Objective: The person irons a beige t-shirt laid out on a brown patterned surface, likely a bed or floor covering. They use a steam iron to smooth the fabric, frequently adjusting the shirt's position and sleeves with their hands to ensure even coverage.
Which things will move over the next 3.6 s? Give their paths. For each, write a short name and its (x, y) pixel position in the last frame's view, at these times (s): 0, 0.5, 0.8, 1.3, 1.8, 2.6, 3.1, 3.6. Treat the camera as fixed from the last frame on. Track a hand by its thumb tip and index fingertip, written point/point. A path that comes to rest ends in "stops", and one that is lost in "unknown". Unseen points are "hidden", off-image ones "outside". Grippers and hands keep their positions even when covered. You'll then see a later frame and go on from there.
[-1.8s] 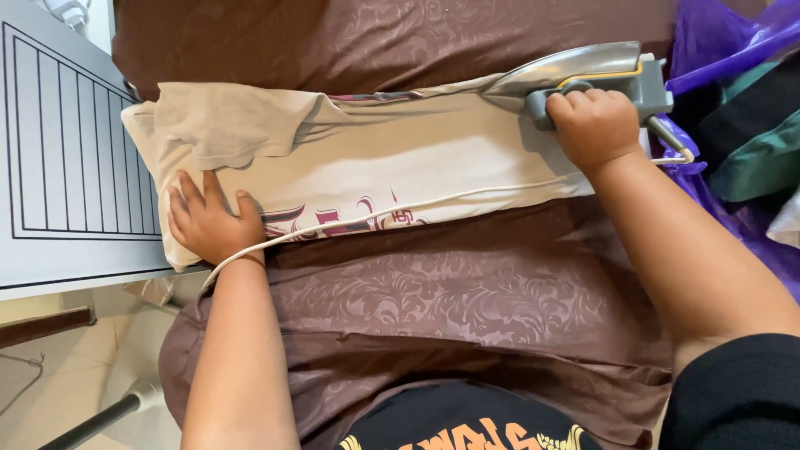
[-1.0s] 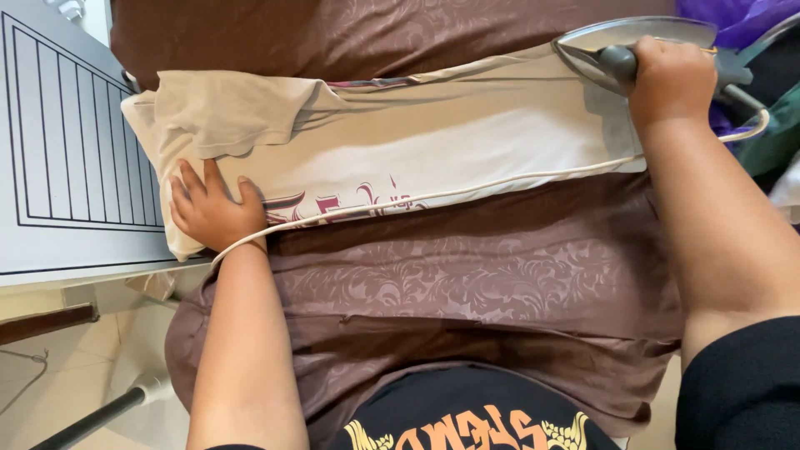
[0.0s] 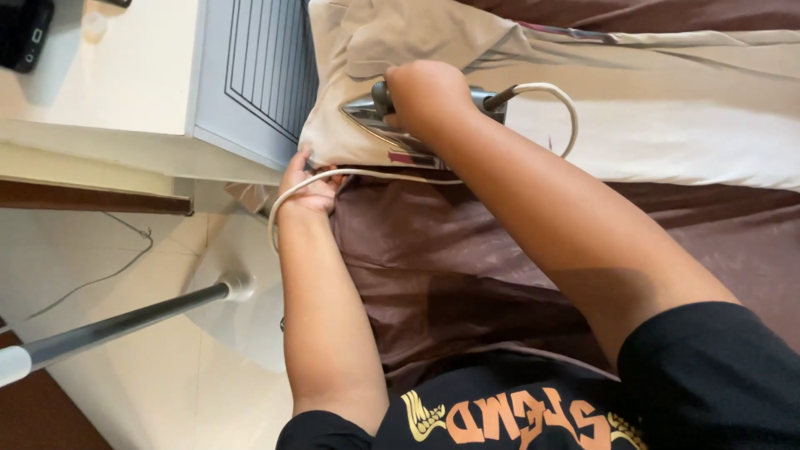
grey steam iron with white cord: (419, 120) (378, 117) (366, 105) (376, 112) (374, 109) (417, 134) (513, 146) (602, 161)
beige printed t-shirt: (550, 100) (541, 103) (521, 108) (531, 103) (534, 107) (546, 96) (576, 95) (576, 95)
left hand: (308, 144)/(320, 153) (288, 145)/(306, 134) (276, 145)/(283, 143) (275, 143)/(279, 142) (274, 150)/(275, 137) (266, 143)/(268, 128) (318, 117)/(266, 112) (505, 149)/(469, 76)
right hand: (389, 122)/(401, 93) (354, 133)/(359, 100) (340, 123)/(349, 88) (350, 131)/(348, 98) (347, 120)/(350, 93) (380, 145)/(392, 118) (482, 146)/(502, 124) (570, 151)/(598, 133)

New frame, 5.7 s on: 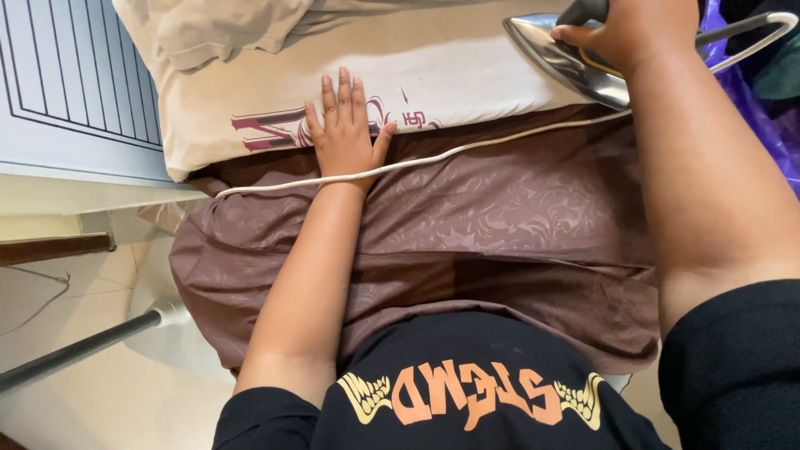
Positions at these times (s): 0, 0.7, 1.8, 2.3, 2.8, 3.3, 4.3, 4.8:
grey steam iron with white cord: (590, 53) (627, 54) (660, 53) (664, 76) (683, 50) (684, 60) (468, 95) (426, 78)
beige printed t-shirt: (400, 60) (400, 59) (402, 61) (409, 58) (406, 53) (406, 61) (404, 51) (393, 42)
left hand: (395, 121)/(356, 76) (395, 117)/(355, 74) (380, 108)/(347, 72) (255, 81)/(233, 60) (247, 77)/(213, 57) (260, 93)/(223, 67) (314, 129)/(258, 104) (341, 126)/(291, 89)
right hand: (555, 35)/(614, 23) (601, 33)/(657, 34) (643, 7)/outside (654, 44)/(720, 35) (683, 6)/outside (680, 17)/(746, 6) (427, 111)/(460, 72) (384, 84)/(422, 48)

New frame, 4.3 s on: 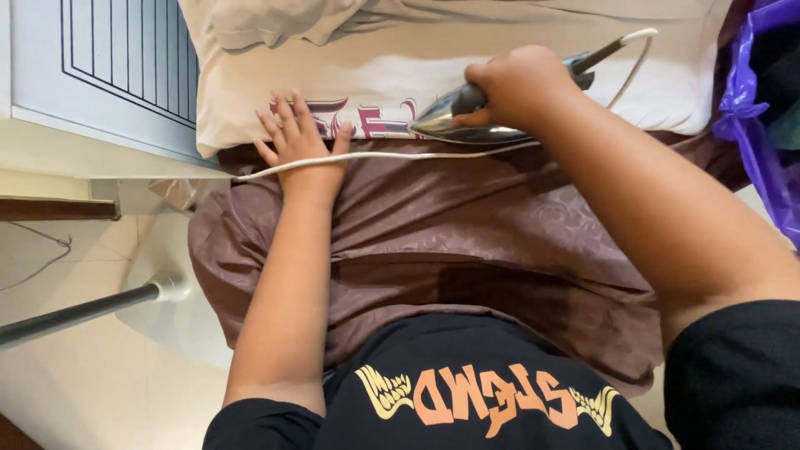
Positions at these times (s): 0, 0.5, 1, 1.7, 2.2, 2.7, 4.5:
grey steam iron with white cord: (498, 110) (460, 88) (464, 99) (412, 52) (419, 82) (481, 69) (694, 123)
beige printed t-shirt: (444, 60) (435, 50) (435, 57) (443, 60) (441, 69) (446, 65) (431, 79)
left hand: (345, 124)/(293, 93) (372, 124)/(327, 82) (349, 143)/(354, 90) (317, 121)/(262, 80) (340, 104)/(287, 75) (349, 112)/(313, 72) (350, 111)/(314, 80)
right hand: (457, 119)/(492, 87) (418, 89)/(460, 60) (425, 107)/(458, 79) (370, 56)/(399, 23) (374, 86)/(410, 59) (437, 58)/(483, 43) (682, 98)/(701, 101)

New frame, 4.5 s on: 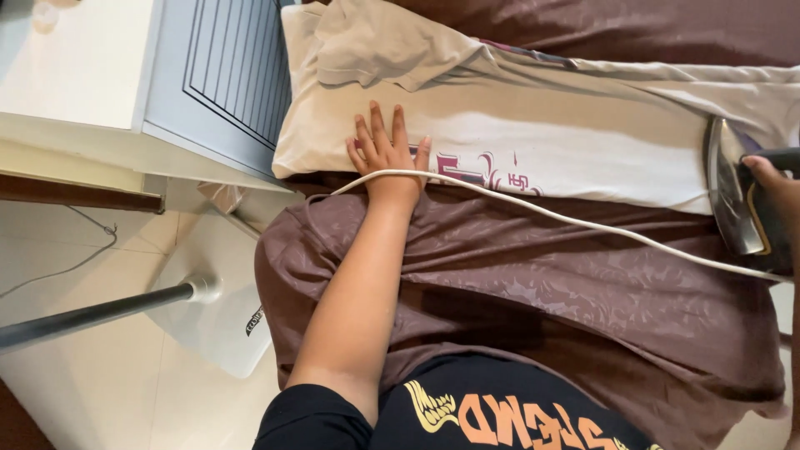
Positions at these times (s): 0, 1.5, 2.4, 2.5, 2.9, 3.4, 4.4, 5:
grey steam iron with white cord: (750, 194) (413, 128) (389, 125) (386, 122) (386, 119) (371, 120) (353, 119) (346, 115)
beige printed t-shirt: (519, 125) (482, 110) (508, 117) (508, 115) (504, 115) stops
left hand: (429, 141)/(400, 109) (227, 163)/(270, 162) (289, 139)/(292, 144) (288, 140)/(290, 146) (272, 144)/(273, 149) (269, 142)/(271, 147) (261, 138)/(273, 143) (260, 139)/(278, 140)
right hand: (742, 168)/(760, 173) (384, 153)/(395, 114) (363, 122)/(392, 96) (359, 119)/(388, 92) (355, 115)/(385, 92) (337, 119)/(365, 92) (321, 144)/(335, 104) (313, 133)/(329, 96)

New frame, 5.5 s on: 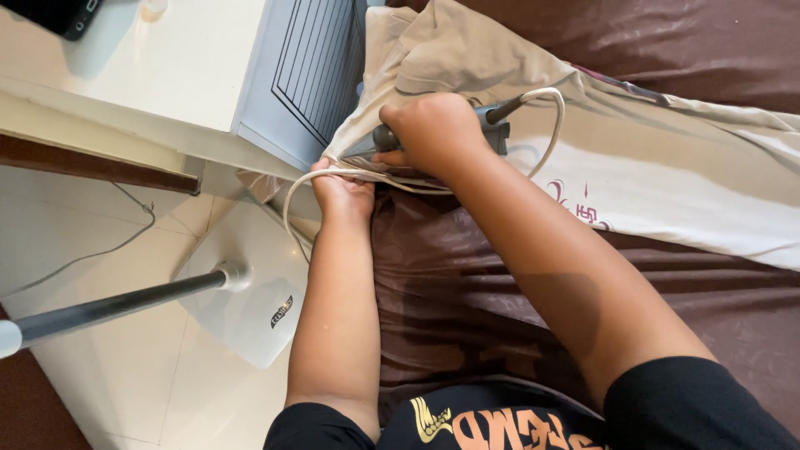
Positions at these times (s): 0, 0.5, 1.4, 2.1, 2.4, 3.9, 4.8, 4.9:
grey steam iron with white cord: (422, 145) (422, 140) (422, 141) (493, 159) (586, 169) outside outside outside
beige printed t-shirt: (581, 153) (582, 155) (588, 154) (619, 164) (638, 165) (639, 172) (626, 162) (625, 158)
left hand: (325, 152)/(342, 148) (327, 151)/(346, 149) (329, 146)/(349, 143) (308, 151)/(327, 146) (305, 148)/(324, 144) (576, 169)/(564, 109) stops
right hand: (386, 165)/(401, 127) (383, 159)/(401, 125) (384, 156)/(403, 124) (449, 156)/(482, 132) (541, 149)/(582, 146) outside outside outside

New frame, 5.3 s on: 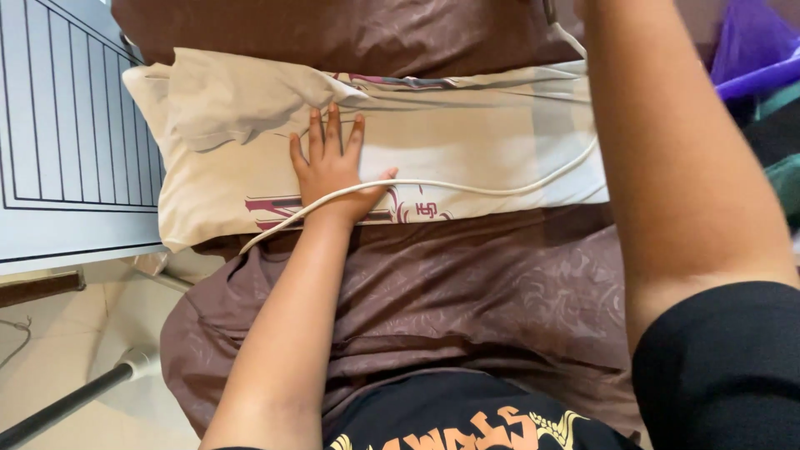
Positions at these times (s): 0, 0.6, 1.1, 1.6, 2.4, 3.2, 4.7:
beige printed t-shirt: (419, 148) (424, 149) (431, 159) (431, 159) (430, 145) (410, 149) (424, 158)
left hand: (393, 175)/(361, 121) (404, 187)/(369, 120) (179, 102)/(247, 136) unknown

